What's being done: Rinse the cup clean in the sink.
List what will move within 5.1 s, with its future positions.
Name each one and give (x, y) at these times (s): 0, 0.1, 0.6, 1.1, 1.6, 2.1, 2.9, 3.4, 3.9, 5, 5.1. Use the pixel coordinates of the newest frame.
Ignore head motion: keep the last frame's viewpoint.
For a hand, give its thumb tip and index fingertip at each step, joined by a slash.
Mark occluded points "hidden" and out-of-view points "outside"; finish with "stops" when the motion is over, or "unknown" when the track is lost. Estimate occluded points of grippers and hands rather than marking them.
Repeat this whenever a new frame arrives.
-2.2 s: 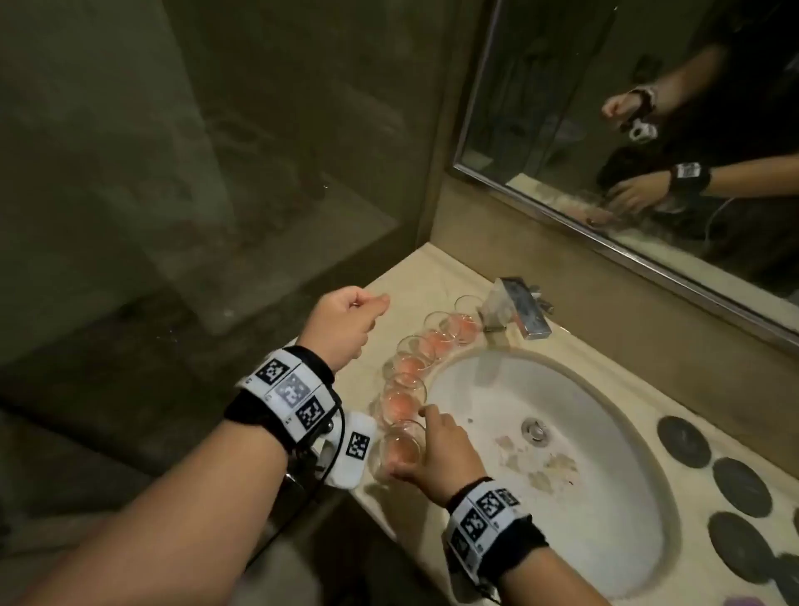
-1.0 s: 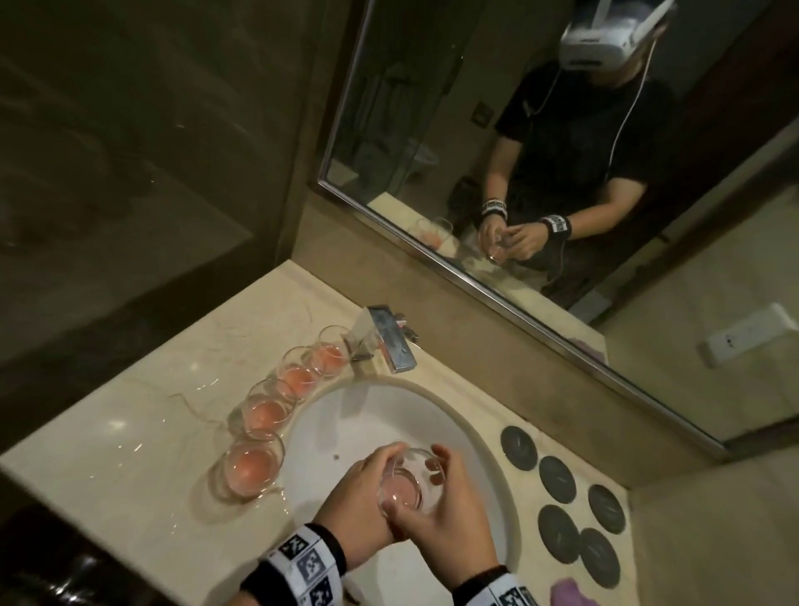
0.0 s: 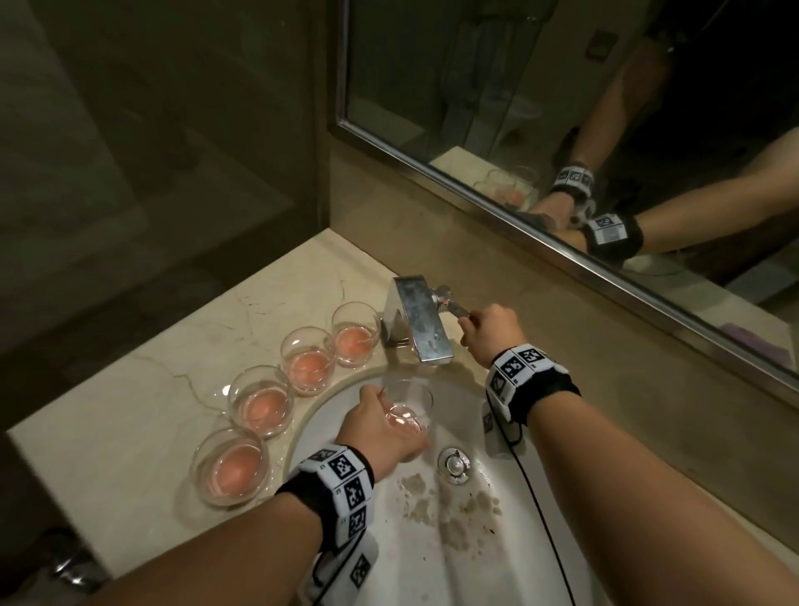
clear glass cup: (406, 409) (406, 409) (422, 395) (441, 412) (423, 403) (430, 400) (426, 396) (433, 400) (429, 417) (478, 451) (477, 458)
left hand: (427, 437)/(389, 401) (426, 437)/(390, 402) (454, 402)/(410, 375) (454, 424)/(437, 399) (444, 415)/(415, 394) (445, 419)/(428, 384) (443, 408)/(418, 380) (448, 416)/(425, 382) (444, 424)/(409, 398) (497, 476)/(470, 421) (498, 496)/(477, 427)
right hand: (463, 318)/(467, 338) (464, 315)/(468, 335) (448, 400)/(422, 408) (471, 406)/(424, 428) (456, 400)/(430, 412) (464, 384)/(420, 413) (458, 389)/(426, 406) (465, 386)/(424, 413) (455, 398)/(459, 404) (467, 494)/(497, 425) (459, 503)/(494, 418)

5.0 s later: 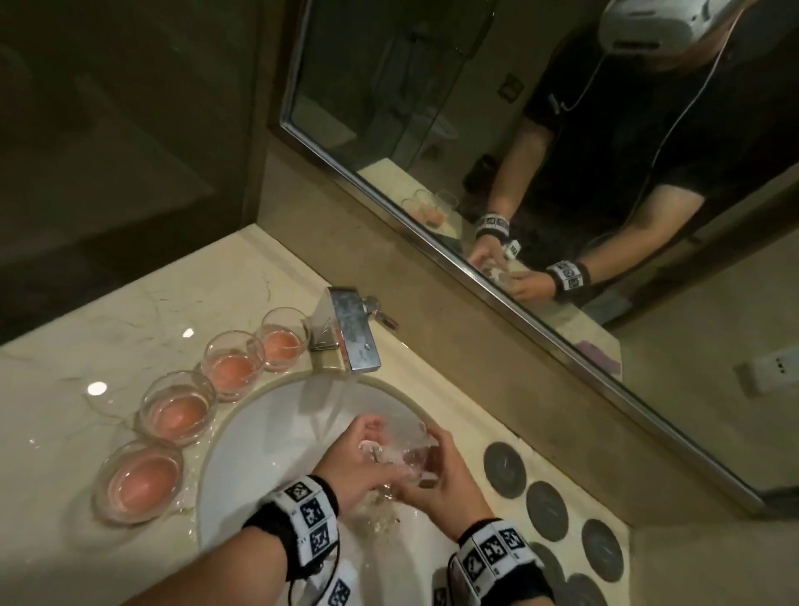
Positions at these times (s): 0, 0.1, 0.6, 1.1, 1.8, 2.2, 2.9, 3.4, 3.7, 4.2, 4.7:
clear glass cup: (402, 452) (400, 459) (423, 361) (406, 344) (398, 334) stops
clear glass cup: (140, 482) (140, 482) (140, 482) (140, 482) (140, 482) (146, 481) (328, 449) (352, 410) (362, 411) (366, 411) (360, 413)
left hand: (413, 472)/(392, 424) (414, 490)/(397, 429) (362, 462)/(345, 441) (344, 475)/(332, 465) (297, 495)/(284, 493) (242, 529)/(246, 520) (335, 485)/(301, 421) (374, 410)/(344, 397) (373, 408)/(352, 399) (366, 417)/(348, 387) (368, 423)/(347, 394)
right hand: (387, 490)/(415, 428) (378, 498)/(413, 421) (394, 372)/(435, 352) (381, 359)/(423, 336) (302, 455)/(297, 457) (178, 499)/(165, 488) (341, 460)/(346, 460) (373, 416)/(367, 408) (383, 410)/(356, 416) stops

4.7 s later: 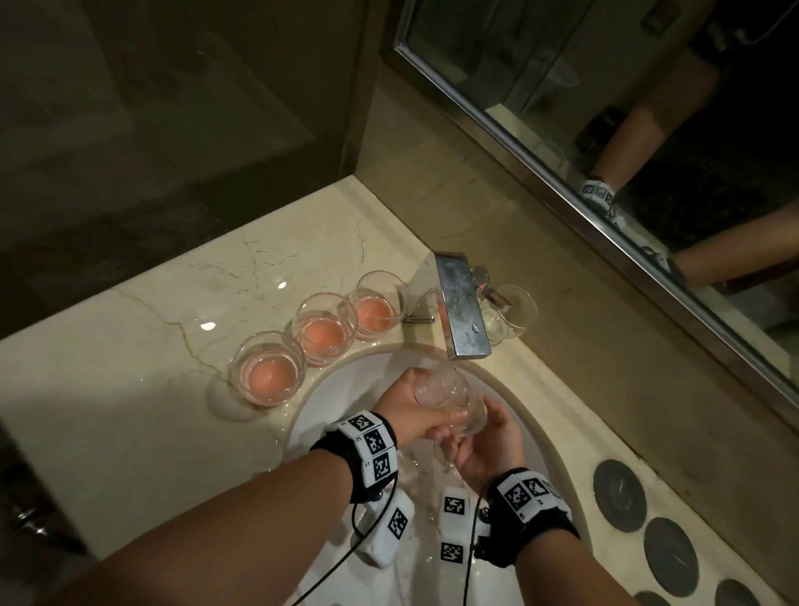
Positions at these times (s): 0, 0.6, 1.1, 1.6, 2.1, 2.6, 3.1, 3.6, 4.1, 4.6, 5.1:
clear glass cup: (451, 399) (455, 398) (457, 394) (448, 392) (456, 395) (459, 416) (506, 431) (512, 436) (519, 373) (481, 415) (512, 399)
left hand: (462, 415)/(439, 375) (461, 420)/(440, 376) (470, 412)/(437, 366) (459, 409)/(431, 374) (464, 412)/(441, 370) (466, 431)/(439, 399) (489, 461)/(474, 449) (475, 459)/(459, 447) (448, 439)/(433, 440) (500, 455)/(474, 403) (480, 471)/(447, 407)
right hand: (477, 394)/(441, 399) (482, 389)/(440, 399) (485, 382)/(442, 394) (471, 382)/(441, 397) (487, 378)/(437, 388) (475, 396)/(499, 391) (480, 434)/(516, 404) (486, 436)/(519, 407) (533, 364)/(536, 380) (508, 403)/(473, 419) (484, 403)/(528, 379)

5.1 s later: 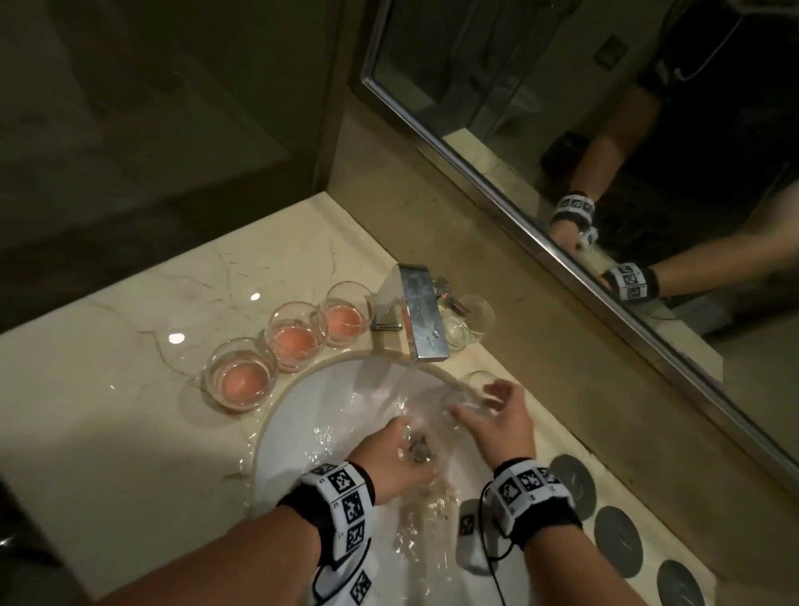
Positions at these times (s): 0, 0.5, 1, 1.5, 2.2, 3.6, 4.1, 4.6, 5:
clear glass cup: (472, 399) (496, 361) stops
clear glass cup: (241, 375) (241, 375) (241, 375) (258, 410) (410, 391) (418, 399) stops
left hand: (443, 466)/(414, 409) (368, 460)/(350, 445) (259, 414)/(200, 317) (284, 448)/(256, 371) (436, 401)/(392, 365) (426, 413)/(413, 373) (432, 412)/(410, 379) (431, 405)/(409, 373) (435, 406)/(409, 375)
right hand: (447, 403)/(488, 381) (476, 348)/(515, 350) (476, 374)/(525, 384) (400, 460)/(413, 446) (436, 410)/(420, 401) (443, 394)/(407, 402) (448, 395)/(408, 402) (458, 388)/(417, 397) (449, 390)/(419, 398)

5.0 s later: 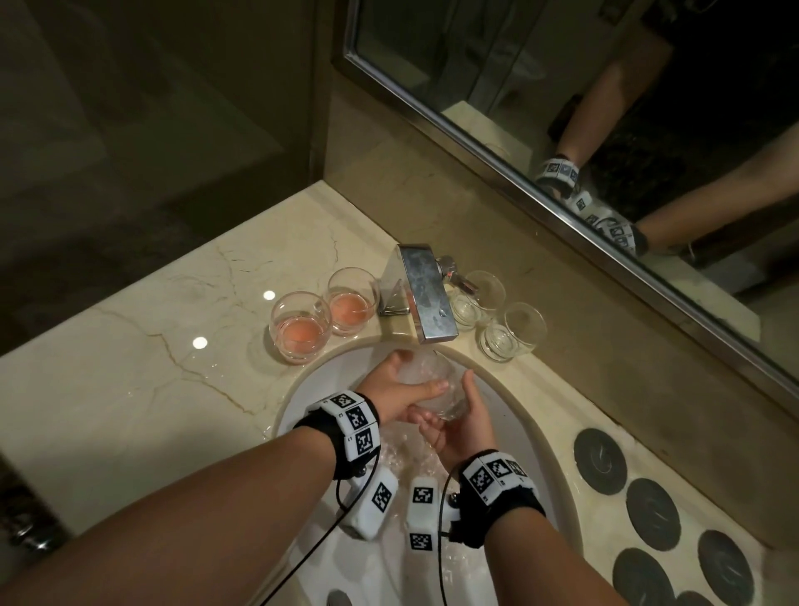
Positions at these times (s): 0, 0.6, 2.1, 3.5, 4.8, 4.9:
clear glass cup: (436, 384) (408, 380) (456, 451) (547, 388) (550, 368) (550, 368)
clear glass cup: (300, 327) (300, 327) (300, 327) (300, 327) (302, 340) (333, 369)
left hand: (447, 387)/(420, 359) (409, 387)/(383, 369) (438, 424)/(462, 481) (446, 456)/(428, 435) (338, 369)/(299, 312) (368, 394)/(331, 334)
right hand: (462, 371)/(432, 381) (415, 367)/(436, 370) (429, 468)/(466, 432) (524, 384)/(575, 366) (456, 448)/(473, 439) (438, 447)/(445, 442)

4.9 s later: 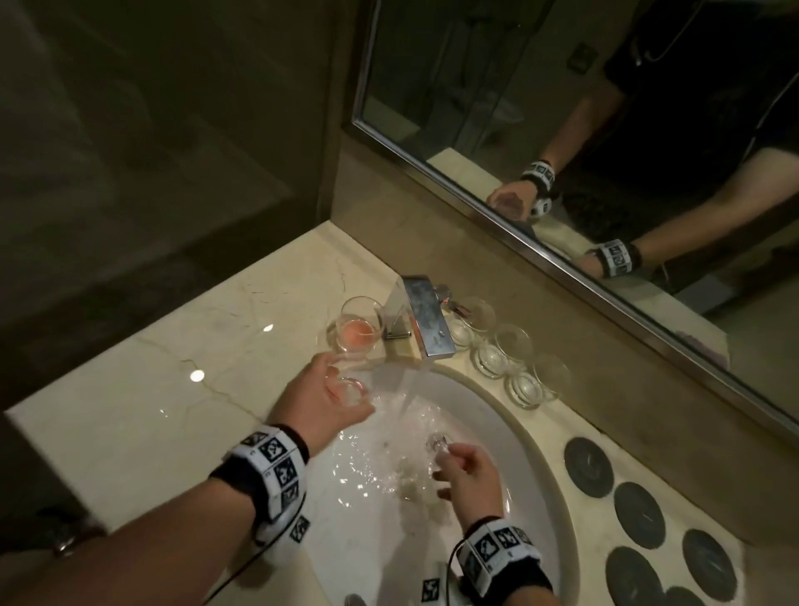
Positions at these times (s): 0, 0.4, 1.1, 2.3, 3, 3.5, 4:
clear glass cup: (348, 385) (427, 389) (434, 401) stops
left hand: (380, 406)/(345, 355) (452, 384)/(420, 363) (448, 399)/(430, 382) (449, 403)/(424, 376) (452, 395)/(425, 373) (449, 396)/(425, 375) (447, 399)/(422, 375)
right hand: (441, 456)/(447, 451) (451, 408)/(430, 408) (460, 394)/(421, 402) (463, 391)/(431, 400) (468, 389)/(446, 393) (460, 390)/(441, 393) (457, 388)/(427, 396)

